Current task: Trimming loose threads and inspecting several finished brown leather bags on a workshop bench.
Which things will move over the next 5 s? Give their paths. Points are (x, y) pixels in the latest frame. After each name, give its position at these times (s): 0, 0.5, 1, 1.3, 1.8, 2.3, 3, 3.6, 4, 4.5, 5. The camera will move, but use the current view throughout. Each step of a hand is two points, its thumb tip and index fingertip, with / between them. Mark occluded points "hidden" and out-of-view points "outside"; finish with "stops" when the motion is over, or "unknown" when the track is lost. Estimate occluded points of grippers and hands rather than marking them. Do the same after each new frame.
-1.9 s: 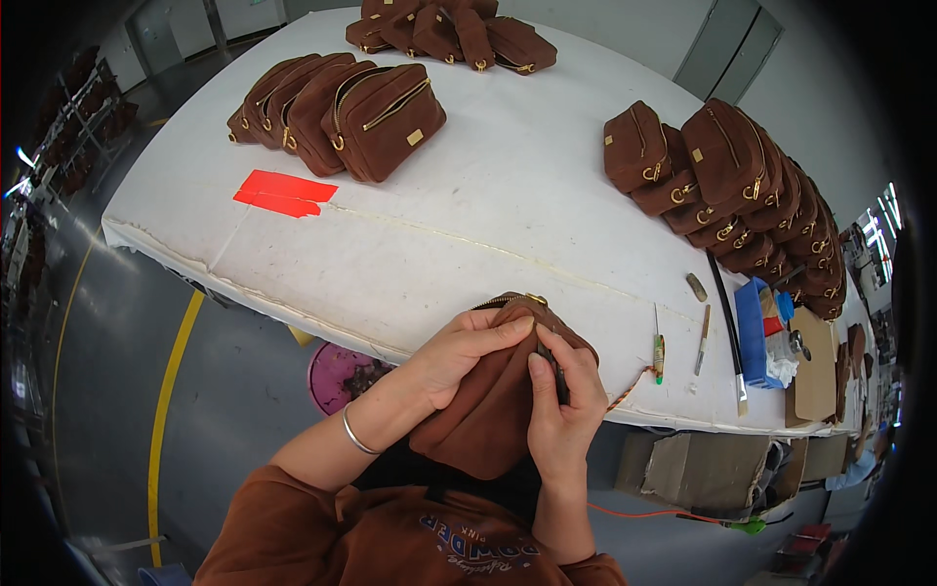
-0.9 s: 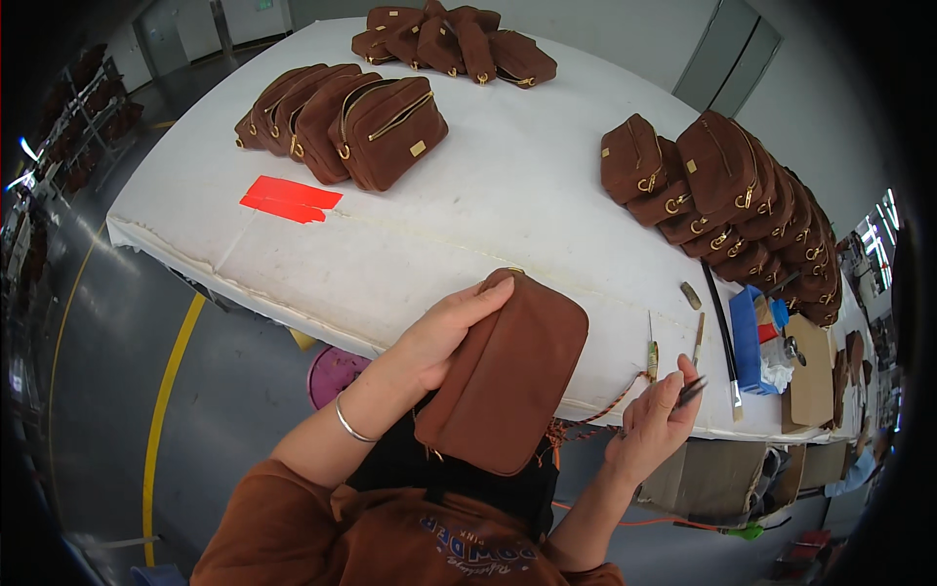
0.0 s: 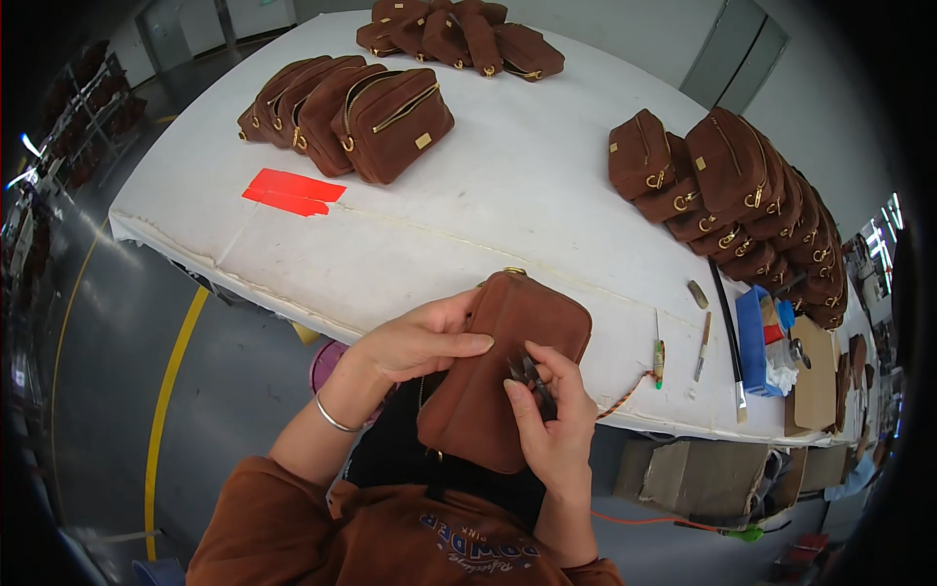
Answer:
brown leather zip bag: (502, 372) (502, 372) (503, 373) (503, 372) (513, 352) (545, 195) (522, 263) (532, 296) (527, 302) (521, 299) (481, 297)
black thread snips on a cord: (533, 382) (528, 384) (530, 376) (542, 383) (613, 384) (525, 436) (504, 429) (565, 420) (547, 424) (576, 403) (588, 397)
right hand: (511, 384)/(531, 348) (504, 384)/(517, 346) (506, 381)/(510, 354) (517, 380)/(526, 350) (602, 381)/(616, 354) (498, 441)/(508, 410) (473, 416)/(494, 426) (530, 384)/(548, 372) (518, 390)/(534, 389) (539, 381)/(550, 386) (557, 372)/(561, 359)

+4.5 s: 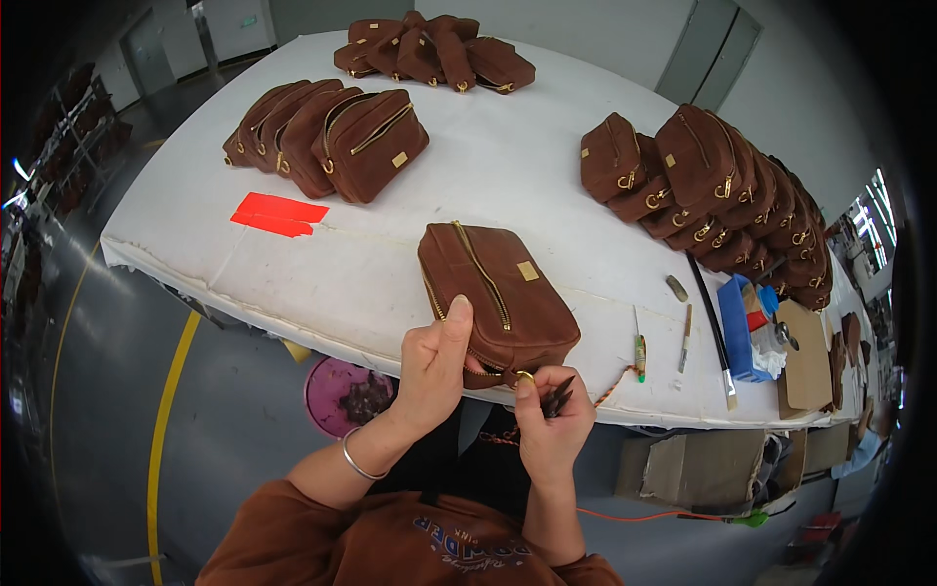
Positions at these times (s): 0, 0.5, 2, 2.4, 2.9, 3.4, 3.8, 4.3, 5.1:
brown leather zip bag: (495, 303) (457, 304) (451, 287) (447, 287) (437, 284) stops
black thread snips on a cord: (556, 398) (571, 391) hidden (506, 405) (519, 392) (508, 391) (470, 360) (448, 364) (482, 355)
left hand: (456, 301)/(475, 363) (388, 279)/(425, 317) (448, 356)/(438, 319) (443, 360)/(440, 334) (421, 320)/(420, 308) (409, 309)/(401, 307) (294, 326)/(286, 331) (369, 281)/(367, 272) (396, 332)/(381, 330)
right hand: (519, 380)/(530, 384) (535, 370)/(539, 358) (412, 424)/(422, 414) (471, 398)/(479, 397) (486, 383)/(490, 384) (474, 380)/(477, 380) (444, 350)/(454, 340) (429, 367)/(445, 347) (449, 344)/(455, 340)

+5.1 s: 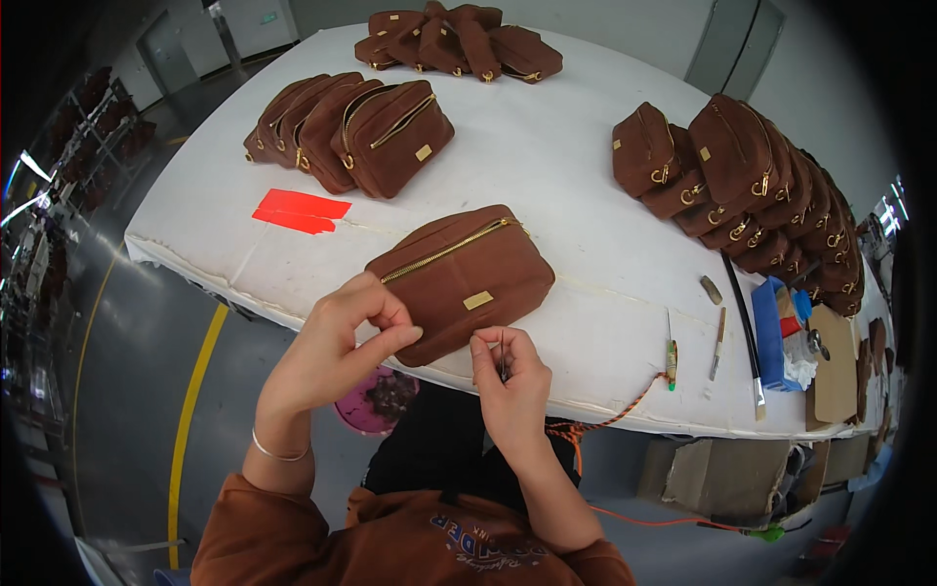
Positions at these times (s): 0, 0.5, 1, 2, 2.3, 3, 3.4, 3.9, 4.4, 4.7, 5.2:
brown leather zip bag: (460, 283) (460, 283) (460, 283) (468, 302) (484, 310) (530, 260) (512, 302) (488, 305) (492, 313) (488, 317) (497, 331)
black thread snips on a cord: (502, 365) (483, 374) (487, 368) (619, 335) stops
left hand: (413, 337)/(399, 333) (359, 402)/(345, 394) (349, 353)/(337, 353) (442, 250)/(453, 245) (468, 287)/(489, 248) (504, 334)/(514, 301) (479, 361)/(500, 333) (448, 384)/(470, 359) (457, 404)/(485, 365) (436, 307)/(461, 275) (445, 364)/(473, 288)
right hand: (472, 346)/(479, 342) (449, 369)/(460, 364) (471, 354)/(484, 341) (561, 309)/(582, 285) (580, 294)/(581, 269) (623, 302)/(639, 253) (590, 336)/(607, 282) (587, 355)/(584, 312) (545, 357)/(566, 307) (552, 363)/(563, 320) (550, 365)/(560, 323)

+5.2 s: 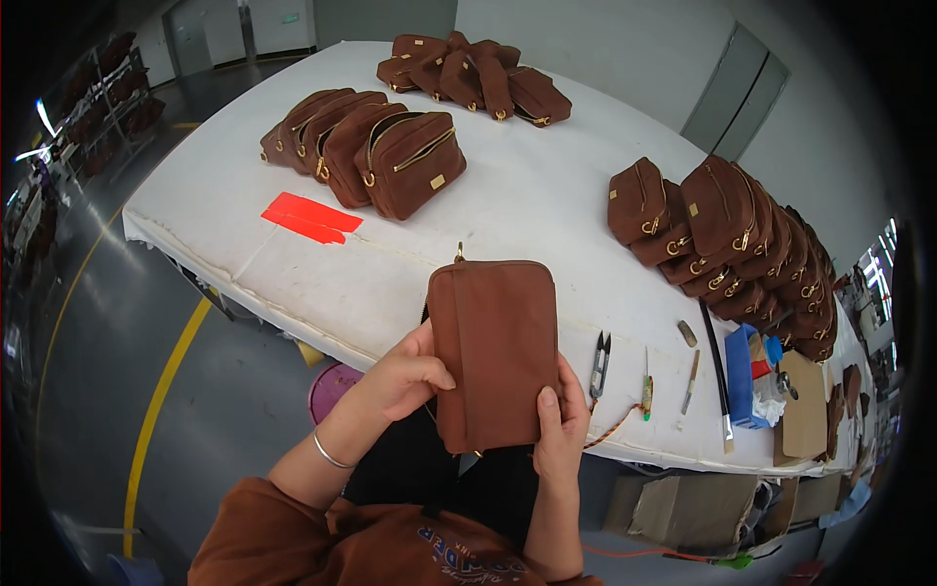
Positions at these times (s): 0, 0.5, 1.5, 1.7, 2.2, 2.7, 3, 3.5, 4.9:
brown leather zip bag: (493, 355) (490, 362) (568, 253) (567, 256) (558, 267) (551, 259) (545, 258) (540, 255) (552, 257)
left hand: (449, 378)/(478, 313) (419, 286)/(482, 285) (550, 267)/(560, 264) (540, 282)/(565, 258) (539, 243)/(558, 243) (528, 224)/(543, 238) (527, 246)/(545, 242) (498, 212)/(539, 220) (527, 234)/(555, 234)
right hand: (541, 388)/(551, 352) (533, 398)/(542, 355) (613, 246)/(594, 233) (608, 245)/(589, 241) (597, 252)/(590, 243) (593, 255)/(604, 241) (599, 245)/(609, 227) (594, 244)/(599, 224) (588, 247)/(609, 225)

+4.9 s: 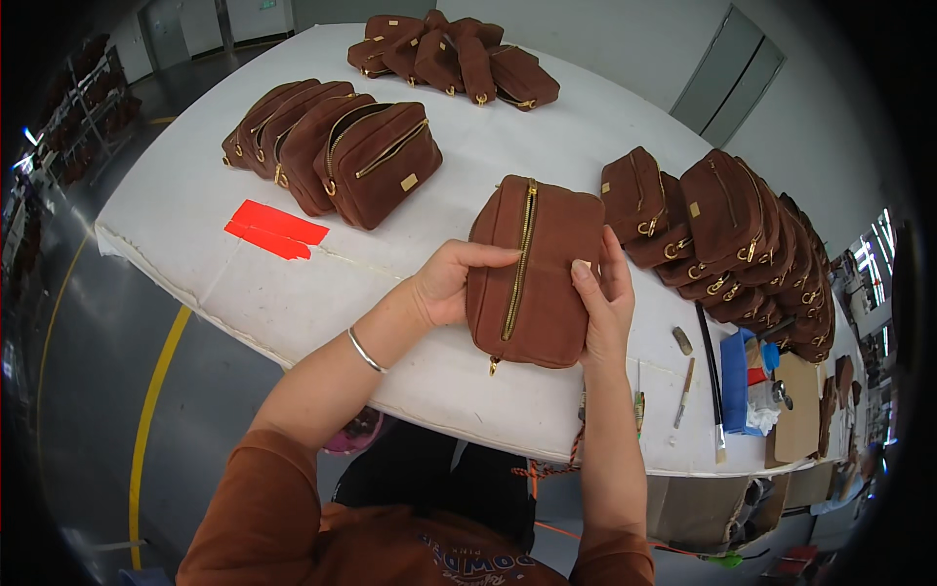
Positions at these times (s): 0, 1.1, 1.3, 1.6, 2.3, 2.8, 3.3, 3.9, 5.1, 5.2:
brown leather zip bag: (536, 272) (564, 270) (571, 268) (570, 271) (547, 280) (548, 279) (543, 280) (557, 289) (568, 289) (568, 290)
left hand: (507, 250)/(540, 245) (542, 271)/(550, 266) (545, 286)/(551, 264) (547, 297)/(554, 257) (551, 296)/(555, 247) (547, 310)/(559, 252) (547, 309)/(560, 254) (553, 315)/(562, 259) (553, 343)/(571, 275) (551, 344)/(571, 278)
right hand: (578, 263)/(602, 230) (605, 259)/(626, 244) (612, 259)/(634, 245) (611, 261)/(632, 248) (578, 268)/(588, 255) (576, 268)/(586, 256) (569, 267)/(576, 254) (596, 268)/(605, 255) (566, 351)/(571, 338) (566, 351)/(571, 338)

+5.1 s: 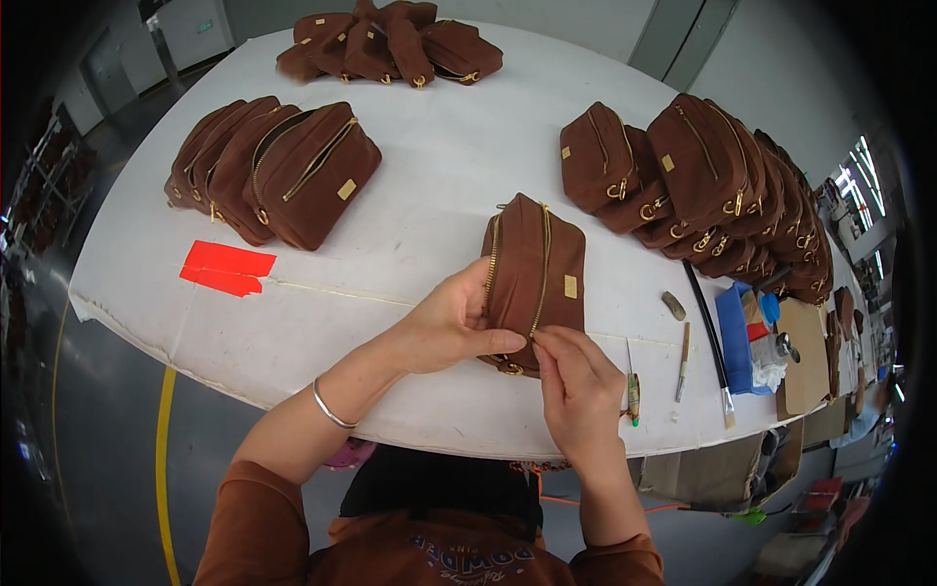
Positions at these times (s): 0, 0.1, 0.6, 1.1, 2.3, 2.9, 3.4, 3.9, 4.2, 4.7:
brown leather zip bag: (533, 281) (533, 282) (539, 283) (540, 285) (533, 276) (525, 241) (528, 242) (525, 239) (523, 245) (514, 267)
black thread snips on a cord: (574, 381) (574, 381) (574, 381) (574, 381) (574, 381) (582, 362) (583, 365) (556, 352) (577, 342) (550, 365)
left hand: (524, 345)/(535, 263) (522, 346)/(536, 267) (524, 351)/(538, 270) (525, 351)/(537, 274) (515, 323)/(517, 243) (510, 311)/(500, 218) (518, 320)/(507, 224) (520, 332)/(519, 240) (515, 326)/(518, 237) (497, 300)/(504, 235)
right hand: (542, 350)/(545, 335) (541, 349)/(544, 335) (540, 372)/(539, 356) (544, 349)/(550, 338) (548, 354)/(564, 346) (583, 374)/(596, 342) (592, 360)/(591, 332) (549, 359)/(557, 318) (564, 347)/(580, 309) (620, 361)/(636, 331)

